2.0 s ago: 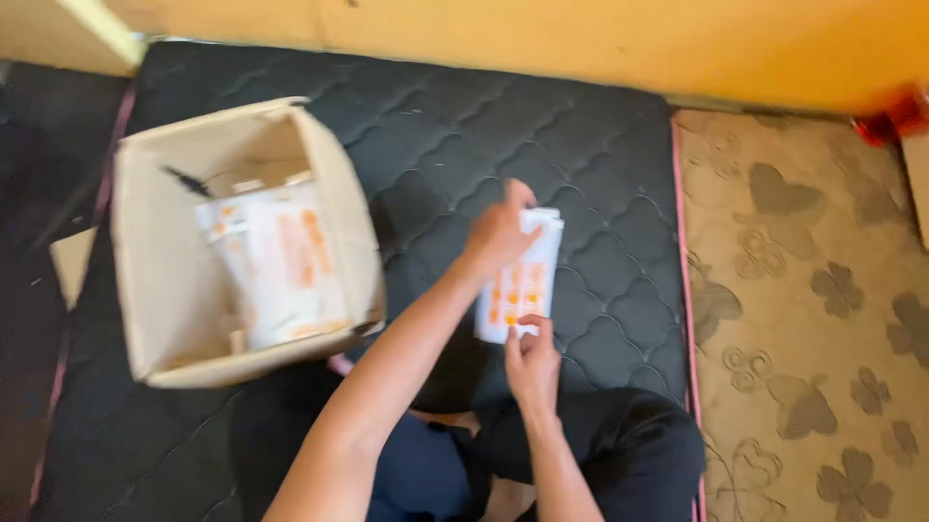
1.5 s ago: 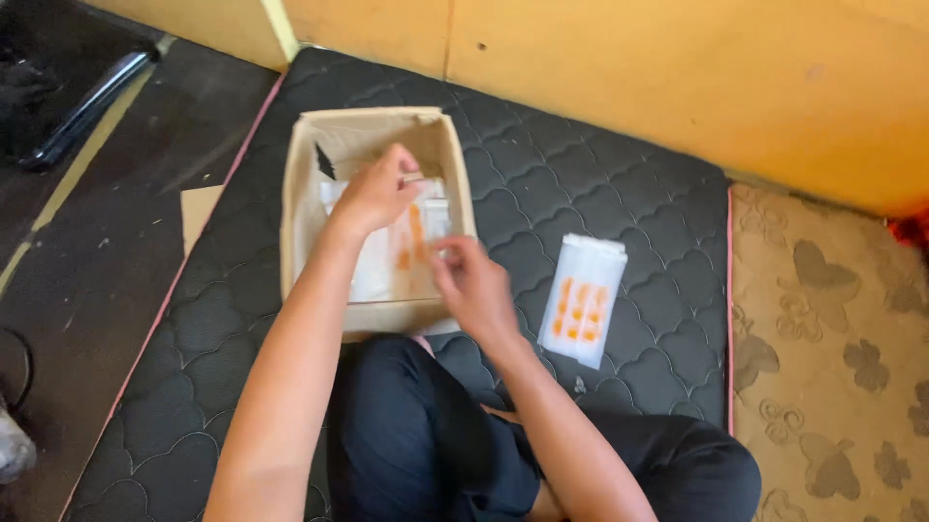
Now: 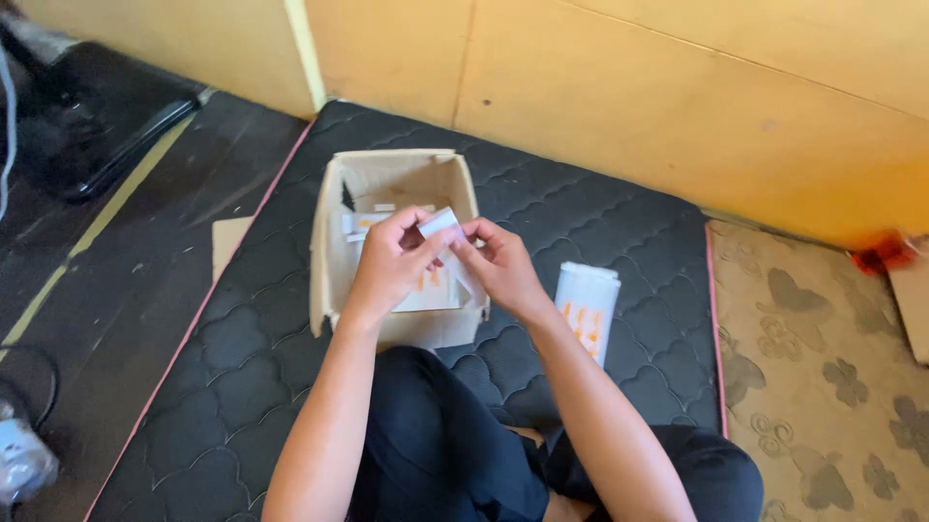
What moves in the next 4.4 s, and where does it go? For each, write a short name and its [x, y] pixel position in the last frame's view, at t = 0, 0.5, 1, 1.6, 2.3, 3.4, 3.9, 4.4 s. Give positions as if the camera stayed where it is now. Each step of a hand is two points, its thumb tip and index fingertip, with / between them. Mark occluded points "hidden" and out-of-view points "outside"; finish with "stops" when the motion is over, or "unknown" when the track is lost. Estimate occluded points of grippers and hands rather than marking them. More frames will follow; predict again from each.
narrow translucent plastic sleeve with orange print: [454, 254] [593, 367] [593, 365] [583, 355] [582, 355] [603, 396] [600, 393] [577, 369]
left hand: [447, 234]/[442, 229] [560, 342]/[549, 346] [540, 335]/[536, 341] [533, 333]/[533, 332] [530, 332]/[531, 331] [607, 392]/[600, 377] [609, 365]/[602, 378] [598, 302]/[583, 320]
right hand: [453, 240]/[451, 236] [567, 358]/[570, 351] [630, 381]/[631, 378] [637, 373]/[636, 370] [637, 372]/[636, 371] [613, 370]/[617, 366] [591, 375]/[602, 367] [566, 404]/[569, 399]

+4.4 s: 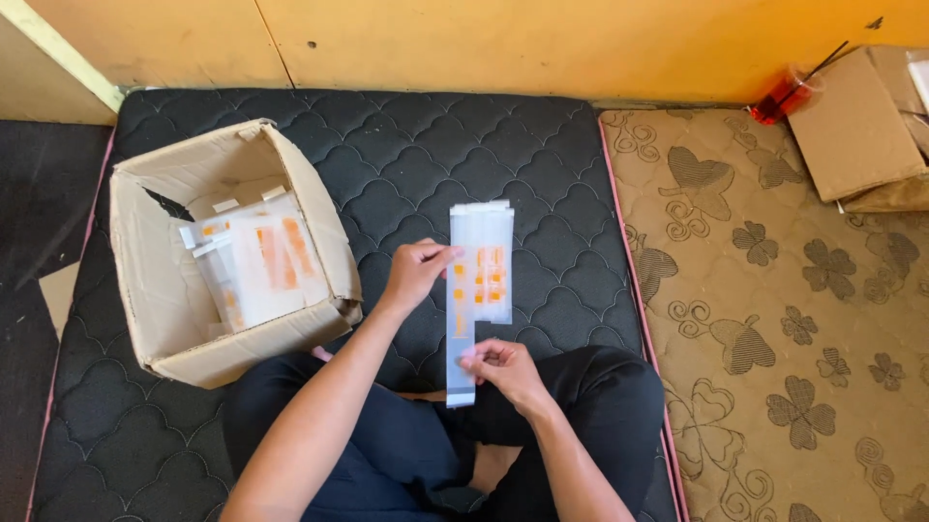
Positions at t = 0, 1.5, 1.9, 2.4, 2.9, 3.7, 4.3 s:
narrow translucent plastic sleeve with orange print: [460, 326] [451, 334] [450, 335] [470, 299] [507, 333] [474, 306] [478, 304]
left hand: [460, 251]/[452, 274] [448, 259]/[449, 264] [448, 260]/[449, 264] [406, 283]/[410, 277] [470, 346]/[470, 340] [404, 313]/[408, 312] [408, 309]/[409, 305]
right hand: [460, 364]/[464, 357] [448, 388]/[456, 382] [448, 388]/[456, 382] [502, 330]/[506, 326] [479, 338]/[481, 342] [529, 308]/[530, 315] [530, 309]/[534, 314]

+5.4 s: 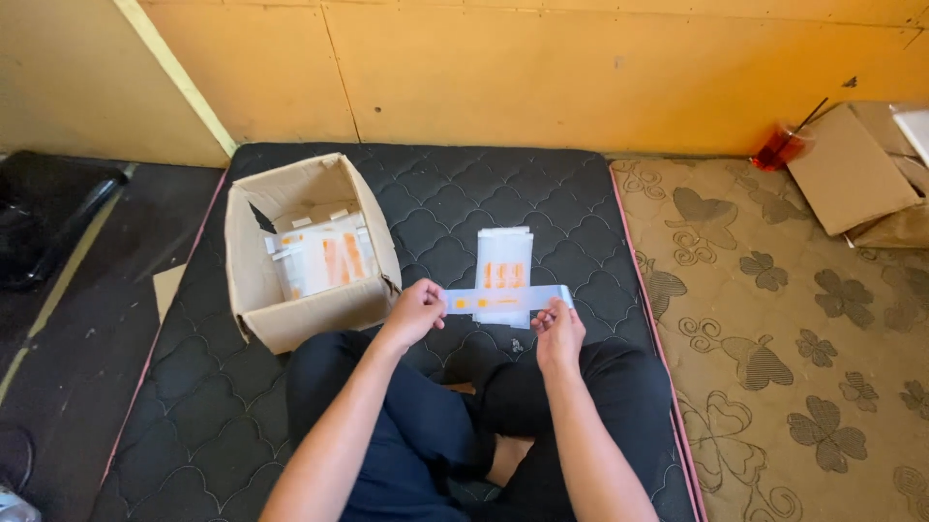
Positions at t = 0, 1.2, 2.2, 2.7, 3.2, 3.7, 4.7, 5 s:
narrow translucent plastic sleeve with orange print: [505, 300] [502, 283] [481, 304] [478, 303] [475, 302] [471, 303] [492, 292] [485, 294]
left hand: [441, 306]/[446, 299] [497, 239]/[495, 248] [486, 246]/[483, 258] [483, 248]/[482, 258] [481, 247]/[482, 255] [477, 248]/[479, 256] [491, 277]/[499, 276] [491, 261]/[489, 276]
right hand: [550, 299]/[554, 301] [498, 267]/[497, 271] [477, 349]/[476, 348] [473, 358]/[475, 356] [471, 362]/[471, 359] [470, 360]/[467, 367] [511, 262]/[486, 259] [495, 274]/[481, 270]

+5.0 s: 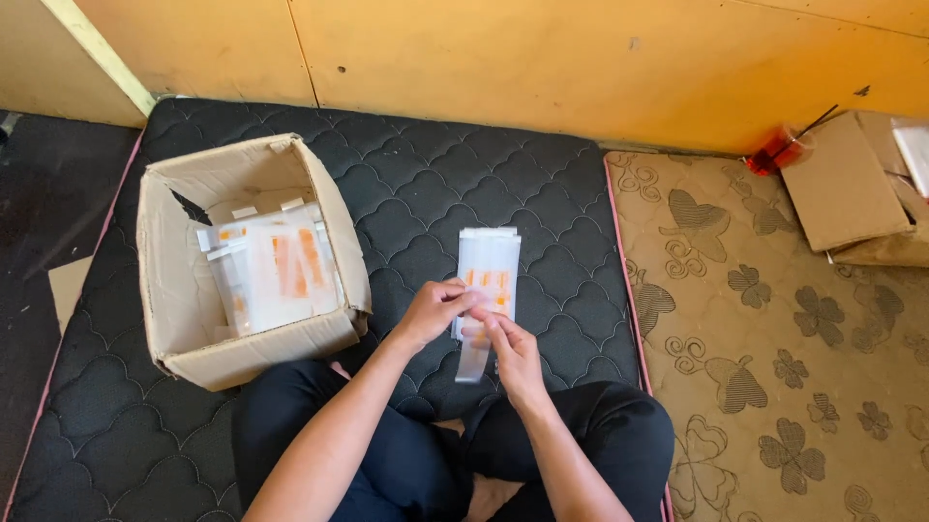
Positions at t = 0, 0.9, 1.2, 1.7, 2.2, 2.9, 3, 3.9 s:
narrow translucent plastic sleeve with orange print: [475, 338] [464, 352] [463, 350] [462, 350] [472, 336] [486, 340] [491, 334] [489, 323]
left hand: [484, 299]/[479, 314] [470, 283]/[468, 297] [467, 282]/[465, 297] [467, 282]/[459, 301] [454, 274]/[457, 289] [452, 335]/[457, 336] [453, 335]/[455, 334] [430, 321]/[431, 324]
right hand: [488, 316]/[470, 307] [474, 401]/[454, 406] [472, 399]/[455, 405] [471, 401]/[454, 407] [478, 393]/[490, 395] [469, 323]/[467, 336] [473, 320]/[472, 329] [541, 318]/[541, 317]

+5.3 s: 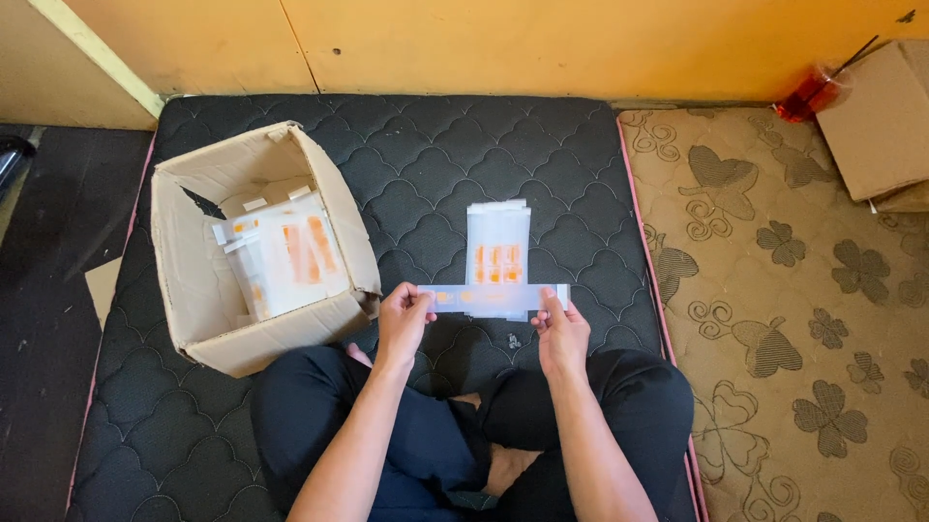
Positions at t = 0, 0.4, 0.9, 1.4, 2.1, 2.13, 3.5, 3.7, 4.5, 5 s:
narrow translucent plastic sleeve with orange print: [492, 297] [516, 316] [493, 337] [478, 321] [463, 324] [463, 324] [463, 323] [478, 310] [493, 312] [482, 302]
left hand: [431, 298]/[433, 300] [456, 342]/[460, 342] [494, 306]/[493, 314] [479, 249]/[476, 259] [461, 255]/[467, 258] [461, 255]/[467, 258] [453, 255]/[458, 263] [440, 258]/[445, 259] [447, 314]/[442, 318] [419, 307]/[417, 309]
right hand: [545, 289]/[545, 293] [558, 281]/[560, 279] [483, 316]/[485, 312] [480, 348]/[481, 346] [461, 389]/[461, 390] [461, 389]/[461, 390] [469, 381]/[470, 386] [519, 351]/[512, 348] [472, 304]/[477, 312] [544, 299]/[541, 298]

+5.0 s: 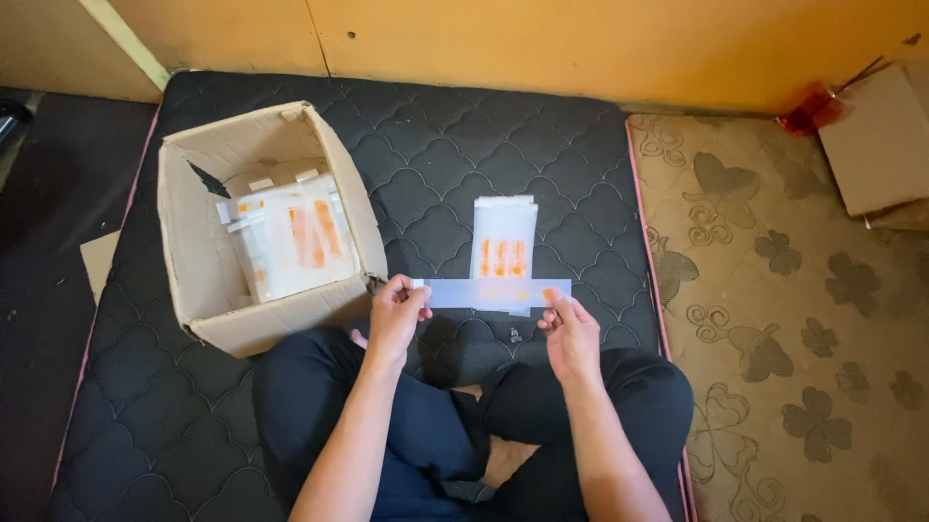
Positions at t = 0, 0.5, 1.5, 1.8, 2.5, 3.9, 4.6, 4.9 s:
narrow translucent plastic sleeve with orange print: [492, 293] [484, 293] [487, 293] [487, 294] [511, 332] [473, 313] stops
left hand: [430, 295]/[428, 296] [421, 290]/[421, 292] [426, 291]/[427, 292] [423, 291]/[424, 292] [503, 325]/[501, 310] [462, 241]/[463, 240] stops
right hand: [553, 294]/[549, 293] [558, 292]/[543, 299] [560, 292]/[545, 302] [560, 292]/[545, 301] [519, 308]/[519, 316] [478, 361]/[479, 360] [475, 365]/[475, 363] [472, 369]/[469, 363]

